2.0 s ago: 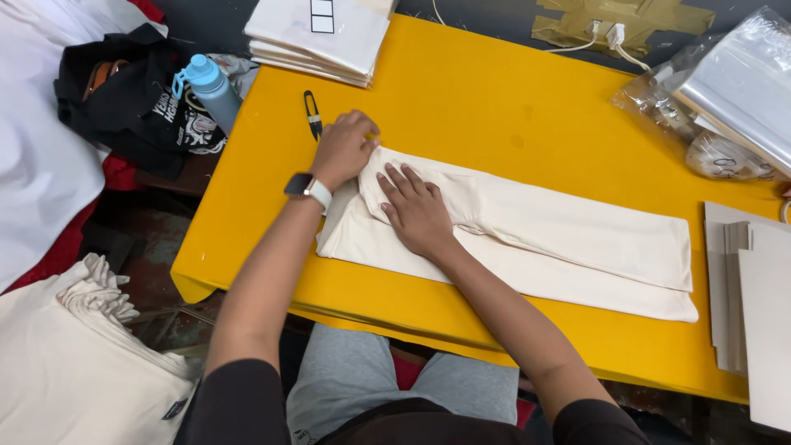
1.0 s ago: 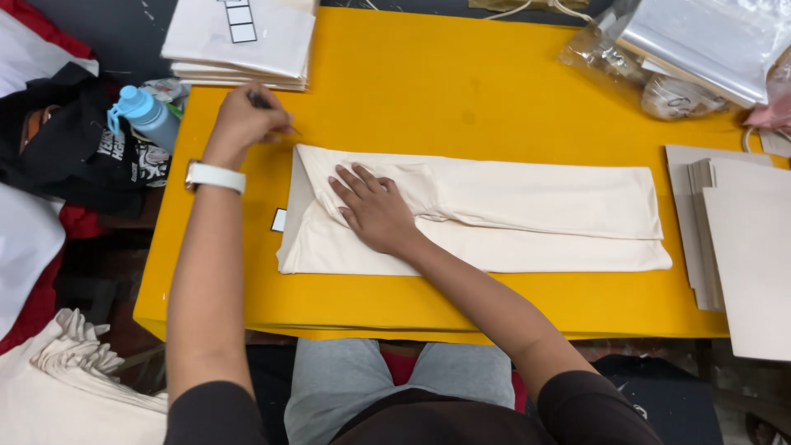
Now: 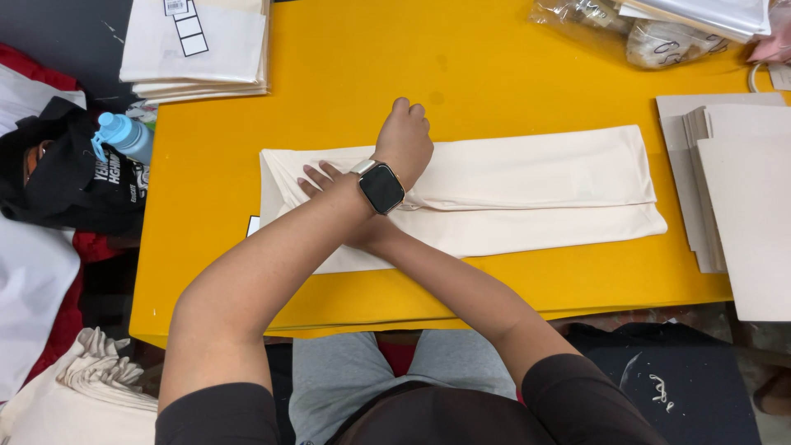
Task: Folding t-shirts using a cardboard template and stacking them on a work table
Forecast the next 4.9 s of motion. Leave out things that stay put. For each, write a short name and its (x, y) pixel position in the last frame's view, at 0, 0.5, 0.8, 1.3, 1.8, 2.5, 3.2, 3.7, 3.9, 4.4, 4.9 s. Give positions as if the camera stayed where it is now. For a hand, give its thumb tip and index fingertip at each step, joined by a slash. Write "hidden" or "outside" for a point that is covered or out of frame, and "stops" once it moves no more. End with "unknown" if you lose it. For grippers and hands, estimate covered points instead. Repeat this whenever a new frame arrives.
cream t-shirt with hang tags: (467, 198) (467, 198) (467, 198) (467, 198) (467, 198) (449, 198) (436, 210) (454, 202) (458, 193) (432, 191) (410, 189)
left hand: (407, 145)/(409, 148) (401, 143)/(407, 142) (400, 147)/(407, 146) (400, 147)/(407, 147) (402, 139)/(409, 143) (281, 130)/(287, 131) (259, 278)/(229, 252) (285, 197)/(276, 178) (355, 165)/(352, 155) (362, 192)/(338, 163) (377, 205)/(365, 170)
right hand: (304, 198)/(313, 188) (306, 198)/(309, 187) (305, 196)/(305, 182) (307, 193)/(303, 174) (311, 186)/(305, 163) (310, 204)/(297, 176) (304, 219)/(297, 182) (306, 218)/(303, 181) (326, 195)/(320, 182) (611, 171)/(641, 146) (466, 116)/(467, 72)

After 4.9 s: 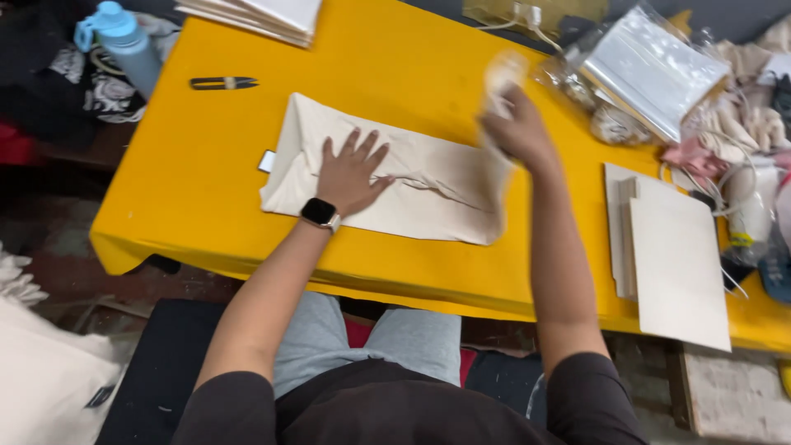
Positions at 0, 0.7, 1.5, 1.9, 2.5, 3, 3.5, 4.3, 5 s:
cream t-shirt with hang tags: (414, 179) (380, 166) (406, 201) (414, 202) (412, 196) (404, 204) stops
left hand: (395, 179)/(387, 148) (382, 188)/(388, 167) (349, 133)/(345, 133) (439, 206)/(429, 175) (418, 212)/(431, 180) (349, 164)/(336, 147) (339, 129)/(340, 135) (350, 161)/(347, 150) (362, 138)/(348, 150)
right hand: (491, 126)/(499, 93) (471, 186)/(476, 183) (443, 133)/(448, 135) (449, 134)/(453, 129) (420, 238)/(406, 207) (450, 155)/(452, 142) (443, 135)/(447, 132) stops

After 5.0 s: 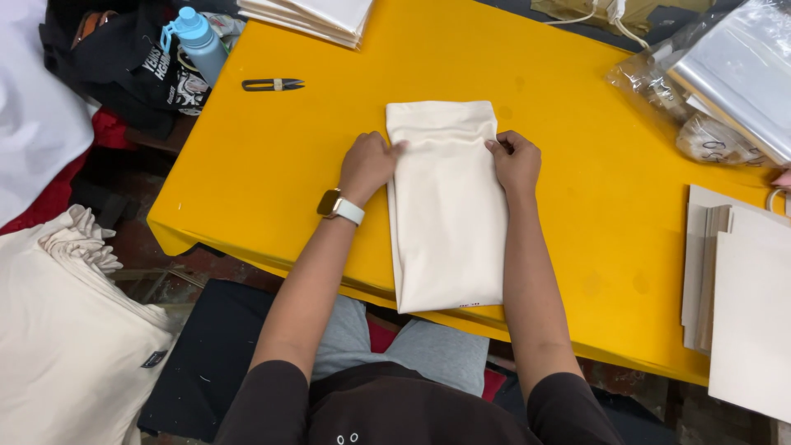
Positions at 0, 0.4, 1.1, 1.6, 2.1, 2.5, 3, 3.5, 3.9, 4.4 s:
cream t-shirt with hang tags: (445, 205) (444, 204) (432, 208) (426, 206) (432, 211) (445, 202) (438, 197) (436, 210) (436, 205) (447, 204)
left hand: (401, 143)/(386, 154) (383, 144)/(382, 140) (398, 302)/(393, 286) (401, 301)/(390, 313) (453, 310)/(446, 262) (450, 311)/(445, 262) (449, 315)/(447, 267) (400, 150)/(373, 157) (390, 142)/(384, 140) (400, 110)/(369, 96)
right hand: (489, 143)/(496, 140) (492, 139)/(496, 137) (402, 139)/(381, 132) (392, 139)/(386, 140) (412, 157)/(398, 130) (496, 230)/(506, 204) (488, 159)/(494, 146) (488, 145)/(490, 140) (490, 138)/(492, 137) (520, 118)/(531, 101)

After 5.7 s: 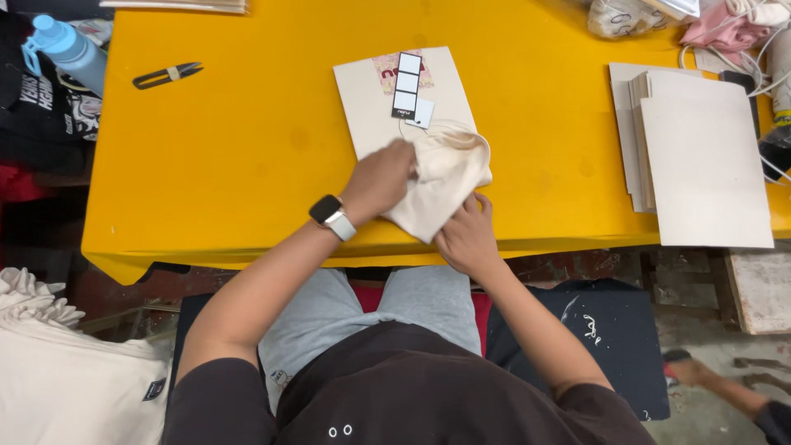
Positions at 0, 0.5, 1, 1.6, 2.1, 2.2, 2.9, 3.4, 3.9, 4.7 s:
cream t-shirt with hang tags: (410, 133) (402, 112) (396, 118) (397, 114) (405, 115) (409, 112) (407, 120) (403, 121) (411, 120) outside
left hand: (409, 168)/(408, 167) (398, 166)/(398, 171) (410, 212)/(418, 206) (451, 165)/(448, 171) (479, 153)/(474, 149) (478, 171)/(475, 159) (372, 203)/(376, 204) (382, 211)/(386, 162) (407, 206)/(417, 183) (290, 82)/(281, 57)
right hand: (435, 224)/(432, 207) (393, 176)/(401, 170) (430, 182)/(433, 156) (448, 154)/(447, 151) (486, 173)/(480, 172) (490, 175)/(483, 174) (371, 172)/(375, 158) (466, 199)/(466, 158) (442, 147)/(429, 147) outside

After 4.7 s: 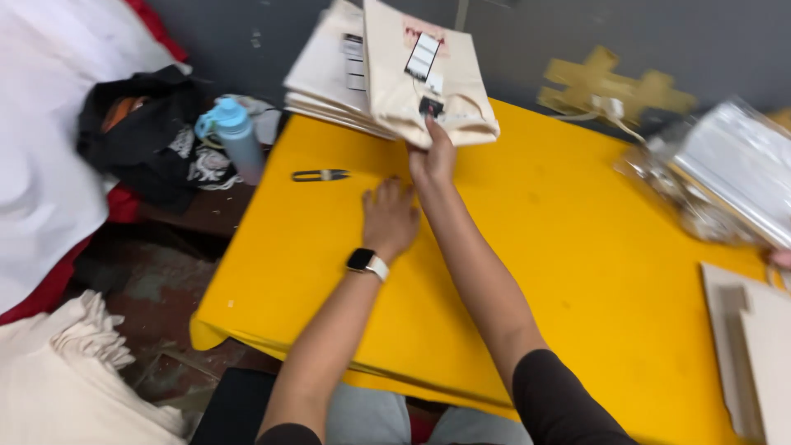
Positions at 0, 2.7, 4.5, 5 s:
cream t-shirt with hang tags: (426, 74) hidden (525, 100) (525, 100)
cream t-shirt with hang tags: (68, 396) outside (493, 252) (513, 287)
left hand: (416, 210)/(413, 187) outside unknown
right hand: (429, 113)/(430, 109) outside (688, 420)/(652, 440) outside

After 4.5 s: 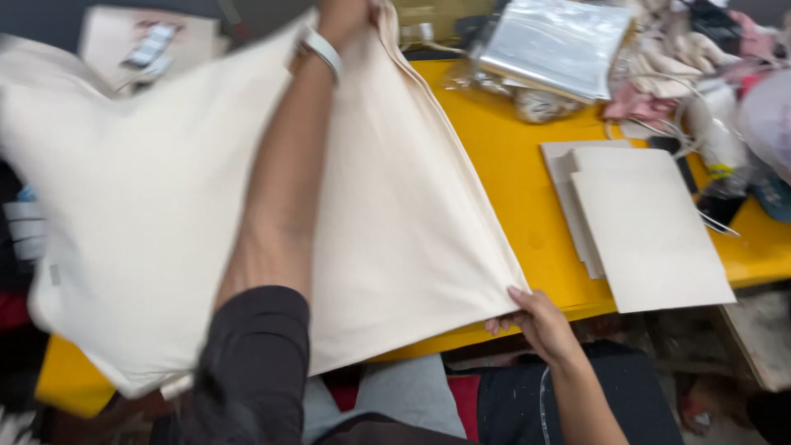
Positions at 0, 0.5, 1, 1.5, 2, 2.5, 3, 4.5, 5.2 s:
cream t-shirt with hang tags: (151, 47) (151, 47) (151, 47) (151, 47) (194, 78) (195, 84) (130, 71) (135, 104) (135, 104)
cream t-shirt with hang tags: (334, 210) (387, 234) (400, 220) (410, 224) (410, 224) (410, 224) (410, 224) (377, 229) (374, 208)
right hand: (509, 291)/(491, 319) (590, 314)/(587, 331) (573, 288)/(585, 289) (552, 279)/(574, 254) (262, 65)/(294, 70) (250, 74)/(276, 94) (171, 48)/(190, 62) (476, 131)/(477, 120) (503, 179)/(496, 156)

